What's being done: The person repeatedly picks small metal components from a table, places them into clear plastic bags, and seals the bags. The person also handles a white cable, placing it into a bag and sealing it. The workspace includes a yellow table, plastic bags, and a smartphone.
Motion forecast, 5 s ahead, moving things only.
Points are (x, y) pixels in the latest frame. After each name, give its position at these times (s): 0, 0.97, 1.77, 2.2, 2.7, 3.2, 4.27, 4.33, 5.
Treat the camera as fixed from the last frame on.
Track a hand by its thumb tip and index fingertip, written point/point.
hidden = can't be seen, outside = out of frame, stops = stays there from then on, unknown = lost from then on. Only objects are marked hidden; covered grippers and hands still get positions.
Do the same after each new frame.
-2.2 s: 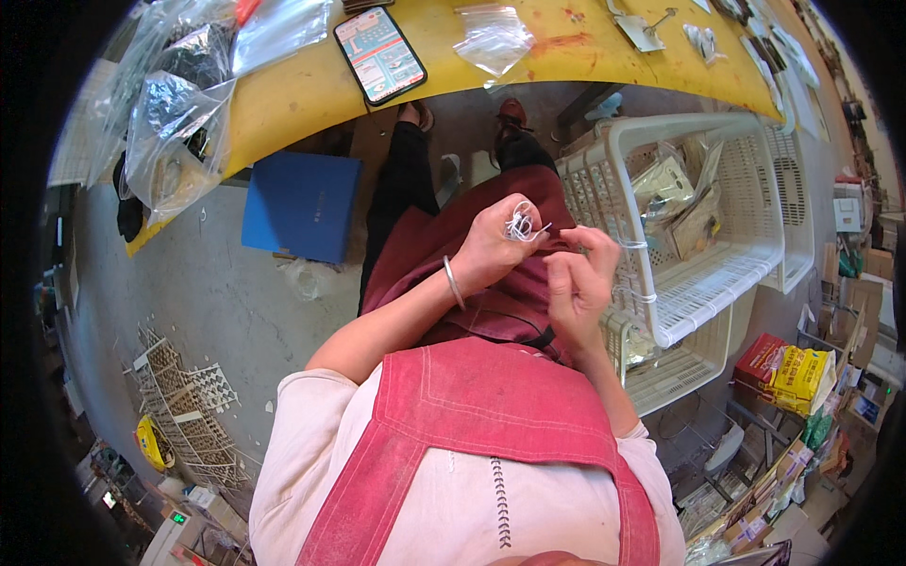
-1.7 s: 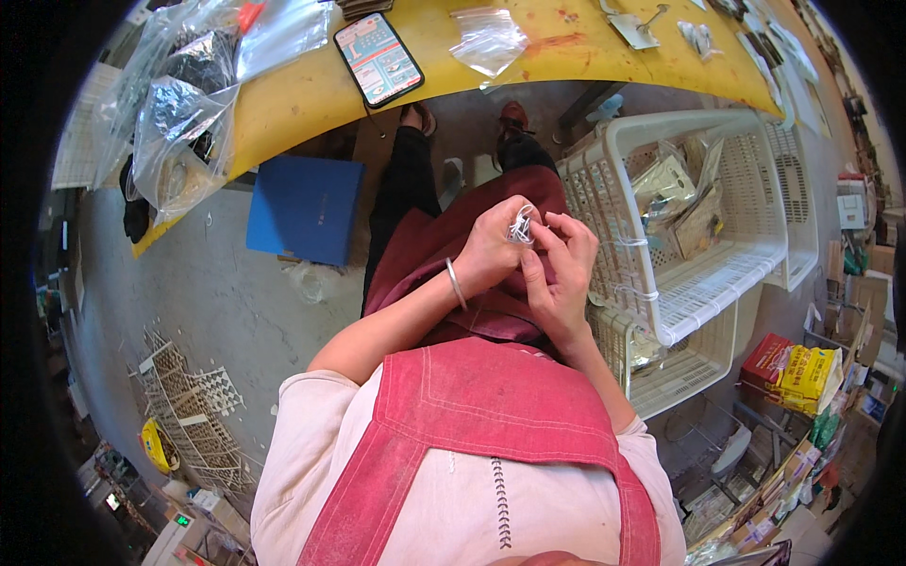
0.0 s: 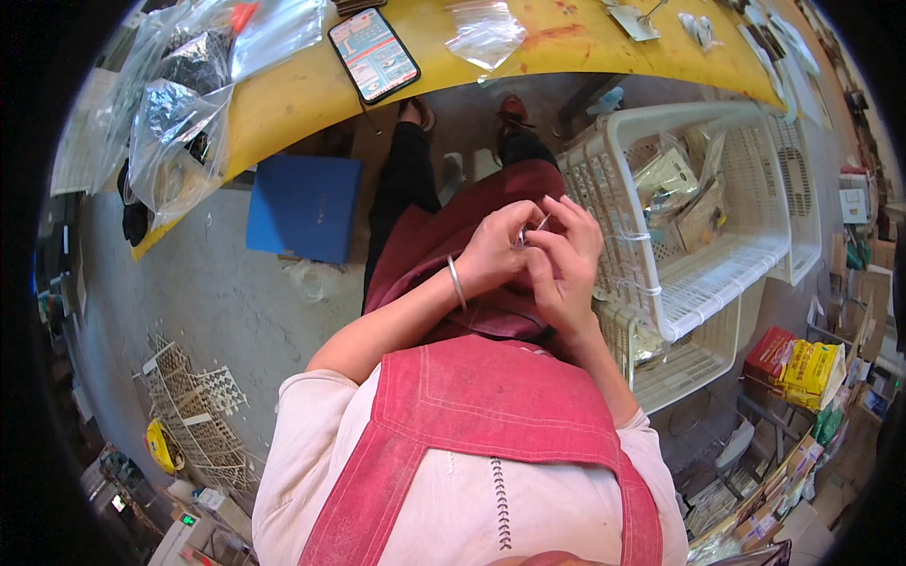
left hand: (541, 249)/(537, 231) (541, 249)/(537, 234) (542, 253)/(539, 234) (542, 255)/(540, 233) (543, 255)/(541, 235) (544, 253)/(543, 234) (541, 242)/(547, 224) (544, 239)/(545, 220) (541, 225)/(539, 220)
right hand: (521, 253)/(531, 239) (516, 255)/(525, 237) (509, 254)/(525, 238) (528, 249)/(535, 228) (520, 252)/(529, 239) (538, 249)/(537, 231) (554, 239)/(552, 228) (557, 237)/(553, 227) (543, 243)/(548, 236)

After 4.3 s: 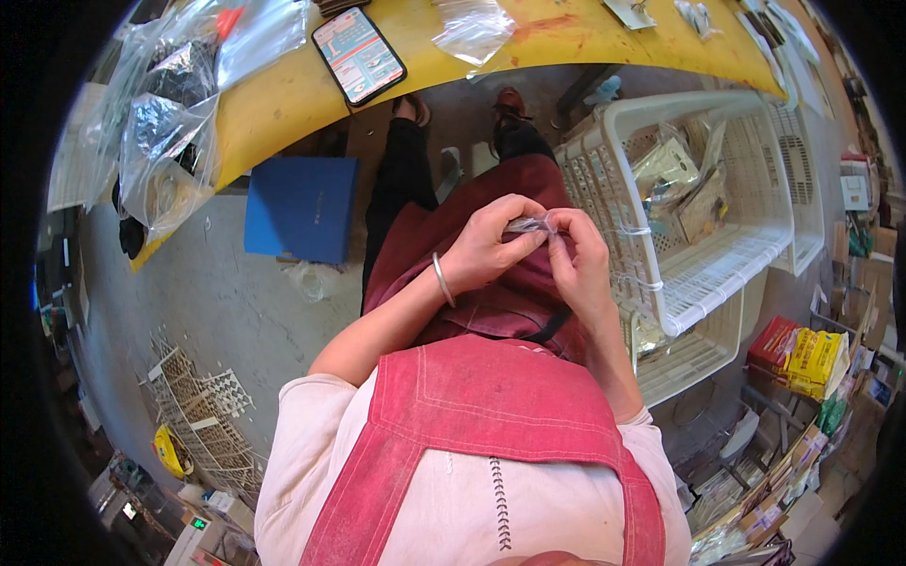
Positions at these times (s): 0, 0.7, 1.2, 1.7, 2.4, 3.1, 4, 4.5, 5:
coiled white cable: (521, 225) (510, 224) (505, 218) (516, 246) (493, 234) (472, 224) (557, 215) (709, 53) (695, 14)
small clear zip bag: (528, 225) (522, 221) (522, 217) (522, 238) (501, 226) (481, 215) (563, 213) (716, 57) (699, 17)
left hand: (541, 236)/(542, 218) (537, 223)/(536, 217) (534, 216)/(534, 216) (526, 212)/(528, 214) (535, 223)/(533, 223) (470, 174)/(474, 185) (526, 222)/(532, 211) (523, 224)/(525, 206) (532, 233)/(537, 213)
right hand: (554, 234)/(550, 224) (540, 241)/(545, 233) (545, 231)/(548, 221) (537, 241)/(542, 245) (536, 231)/(539, 236) (520, 245)/(523, 248) (588, 214)/(579, 214) (726, 66)/(713, 61) (714, 137)/(706, 130)

